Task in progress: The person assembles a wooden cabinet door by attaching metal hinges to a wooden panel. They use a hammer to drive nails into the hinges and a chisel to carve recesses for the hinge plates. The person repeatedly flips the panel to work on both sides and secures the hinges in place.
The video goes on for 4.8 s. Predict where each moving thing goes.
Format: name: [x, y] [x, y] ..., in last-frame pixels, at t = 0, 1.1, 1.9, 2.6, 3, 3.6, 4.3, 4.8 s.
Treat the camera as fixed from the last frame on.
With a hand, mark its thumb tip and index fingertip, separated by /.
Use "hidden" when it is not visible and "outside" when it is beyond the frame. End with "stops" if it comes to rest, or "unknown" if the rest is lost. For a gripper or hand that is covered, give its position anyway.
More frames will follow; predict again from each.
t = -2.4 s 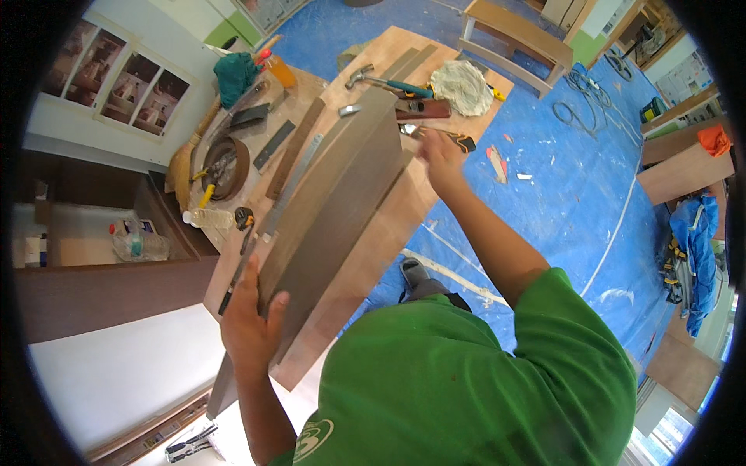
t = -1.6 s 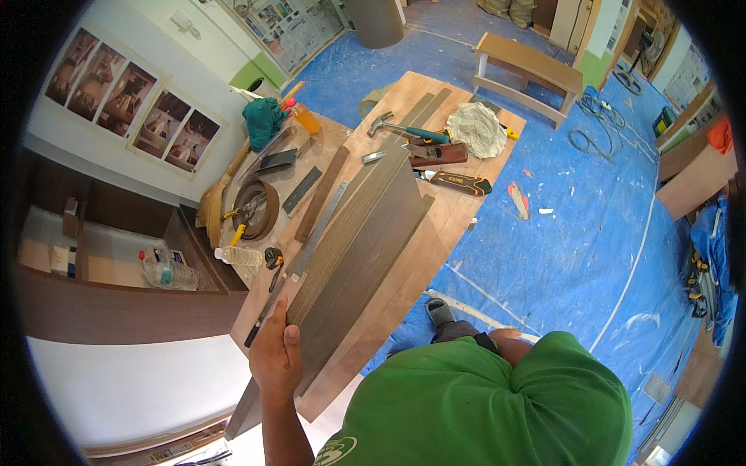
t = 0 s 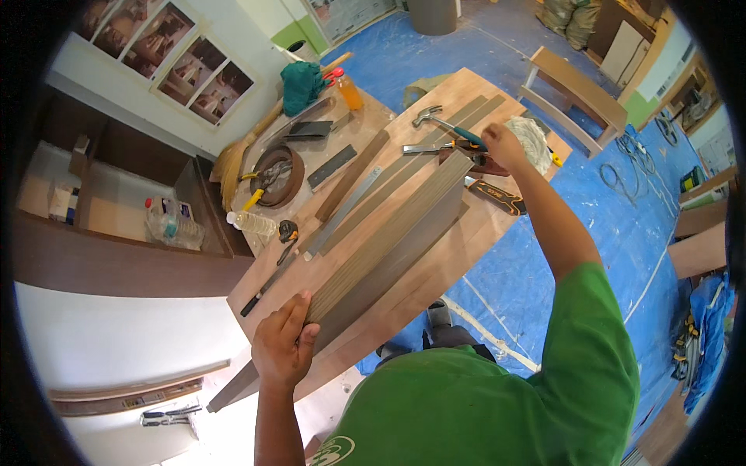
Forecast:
long wood-veneer door panel: [371, 262] [370, 255] [368, 260] [368, 260] [365, 261] [344, 293] [313, 326] [305, 326]
claw hammer with teal grip: [448, 126] [503, 112] [505, 121] [467, 116] [493, 131] [355, 313] [224, 366] [232, 321]
left hand: [323, 324]/[306, 294] [318, 319]/[302, 297] [322, 318]/[306, 296] [325, 319]/[307, 297] [323, 318]/[306, 293] [302, 346]/[292, 305] [268, 380]/[269, 341] [269, 382]/[270, 345]
right hand: [483, 135]/[484, 134] [484, 149]/[473, 152] [474, 149]/[475, 152] [471, 149]/[474, 147] [496, 136]/[493, 157] [419, 267]/[420, 272] [317, 343]/[338, 348] [362, 294]/[387, 312]

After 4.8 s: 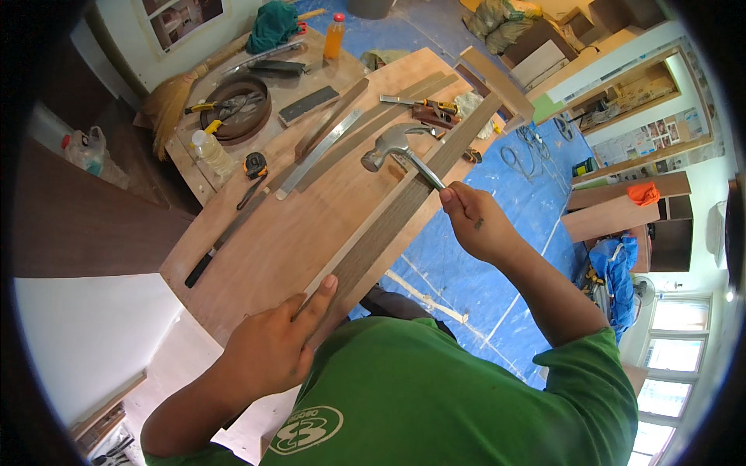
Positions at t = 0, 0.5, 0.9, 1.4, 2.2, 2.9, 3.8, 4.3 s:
long wood-veneer door panel: [375, 236] [379, 226] [386, 220] [387, 221] [391, 227] [393, 224] [385, 235] [371, 261]
claw hammer with teal grip: [427, 174] [459, 136] [488, 113] [490, 100] [522, 87] [497, 100] [455, 150] [413, 201]
right hand: [442, 189]/[452, 210] [470, 150]/[476, 171] [491, 120]/[496, 144] [495, 106]/[496, 129] [524, 91]/[520, 109] [499, 100]/[502, 122] [463, 157]/[466, 182] [428, 223]/[430, 229]

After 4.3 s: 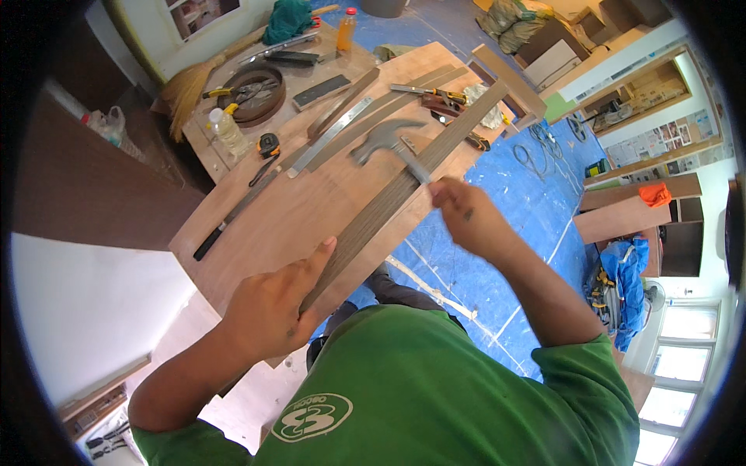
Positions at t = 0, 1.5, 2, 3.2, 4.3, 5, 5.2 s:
long wood-veneer door panel: [373, 221] [331, 247] [342, 234] [281, 313] [247, 320] [255, 321] [265, 307]
claw hammer with teal grip: [417, 171] [416, 172] [454, 137] [435, 170] [271, 365] [252, 380] [264, 373]
left hand: [312, 307]/[326, 239] [249, 345]/[235, 313] [241, 336]/[215, 315] [252, 361]/[237, 342] [257, 369]/[233, 347] [260, 364]/[237, 349] [262, 362]/[244, 342]
right hand: [431, 191]/[434, 200] [422, 183]/[433, 209] [460, 143]/[454, 158] [434, 170]/[448, 208] [268, 383]/[291, 407] [253, 399]/[278, 416] [262, 390]/[285, 411]

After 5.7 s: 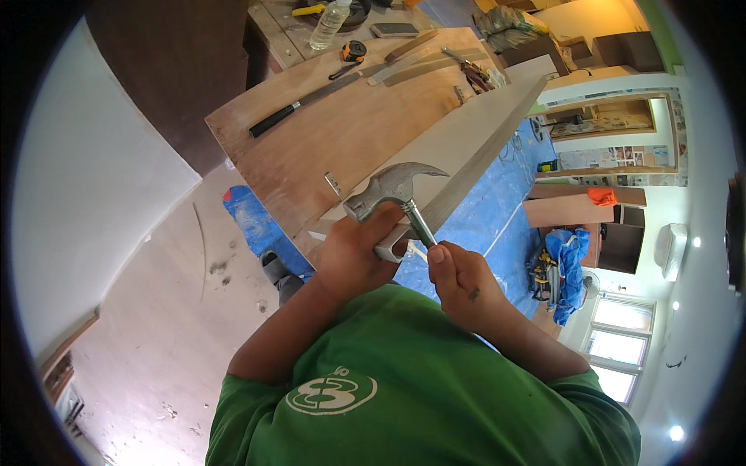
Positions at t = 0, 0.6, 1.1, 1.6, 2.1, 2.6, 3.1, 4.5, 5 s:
long wood-veneer door panel: [460, 154] [440, 169] [453, 155] [457, 159] [455, 169] [452, 156] [459, 152] [467, 135] [468, 139]
claw hammer with teal grip: [421, 230] [472, 182] [449, 198] [419, 231] [468, 187] [513, 128] [527, 122] [437, 246] [437, 250]
left hand: [394, 242]/[407, 199] [396, 238]/[407, 195] [396, 237]/[405, 193] [391, 240]/[405, 203] [389, 244]/[412, 201] [386, 244]/[410, 201] [364, 234]/[371, 197] [357, 208]/[366, 184] [379, 213]/[371, 184]
right hand: [430, 249]/[434, 278] [473, 196]/[470, 230] [451, 213]/[450, 247] [428, 253]/[432, 280] [470, 200]/[468, 231] [514, 133]/[511, 164] [530, 123]/[515, 146] [431, 246]/[434, 255] [433, 255]/[433, 260]

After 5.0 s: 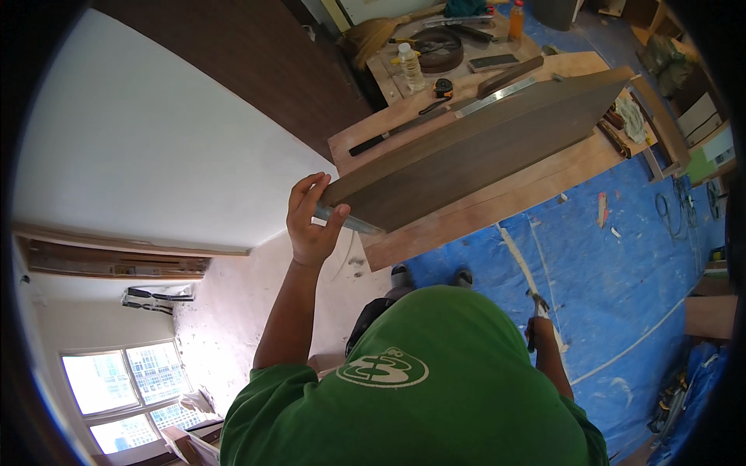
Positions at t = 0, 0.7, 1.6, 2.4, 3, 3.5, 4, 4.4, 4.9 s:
long wood-veneer door panel: [472, 151] [450, 163] [432, 159] [435, 162] [431, 156] [427, 160] [449, 142] [456, 138] [499, 123]
claw hammer with teal grip: [537, 312] [527, 188] [528, 107] [351, 212] [346, 211] [511, 138] [565, 113] [431, 147] [456, 130]
left hand: [344, 201]/[327, 177] [334, 218]/[327, 179] [346, 223]/[359, 189] [352, 231]/[370, 199] [355, 226]/[365, 191] [349, 226]/[360, 192] [342, 219]/[351, 184] [344, 207]/[364, 176] [388, 194]/[410, 148]
right hand: [530, 316]/[529, 321] [529, 208]/[514, 226] [544, 122]/[551, 163] [357, 235]/[366, 264] [353, 230]/[369, 258] [521, 161]/[521, 199] [572, 126]/[568, 161] [440, 173]/[456, 197] [467, 148]/[481, 179]

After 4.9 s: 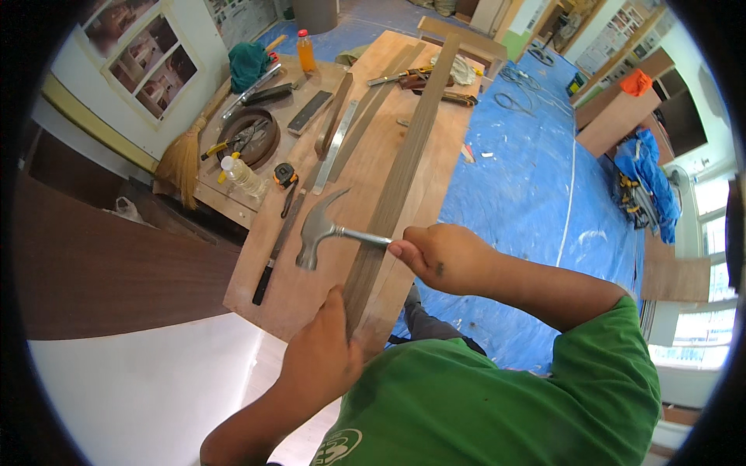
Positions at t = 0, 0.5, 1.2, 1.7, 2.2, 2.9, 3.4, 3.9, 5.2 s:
long wood-veneer door panel: [394, 192] [395, 178] [397, 167] [406, 165] [406, 165] [405, 145] [401, 148] [403, 156] [445, 80]
claw hammer with teal grip: [371, 239] [426, 105] [472, 50] [515, 221] [516, 198] [412, 58] [392, 68] [403, 62] [403, 62]
black and orange utility knife: [456, 99] [456, 99] [456, 99] [456, 99] [456, 99] [456, 99] [456, 99] [456, 99] [457, 117]
left hand: [354, 338]/[332, 281] [329, 355]/[309, 295] [340, 359]/[318, 305] [342, 350]/[333, 286] [346, 341]/[327, 283] [396, 215]/[361, 170] [398, 201]/[363, 166] [412, 208]/[369, 174] [443, 90]/[424, 56]
right hand: [393, 247]/[416, 256] [443, 110]/[458, 136] [472, 46]/[473, 69] [499, 225]/[501, 232] [507, 207]/[509, 211] [424, 65]/[423, 64] [404, 70]/[401, 69] [435, 86]/[436, 83] [464, 126]/[455, 128]

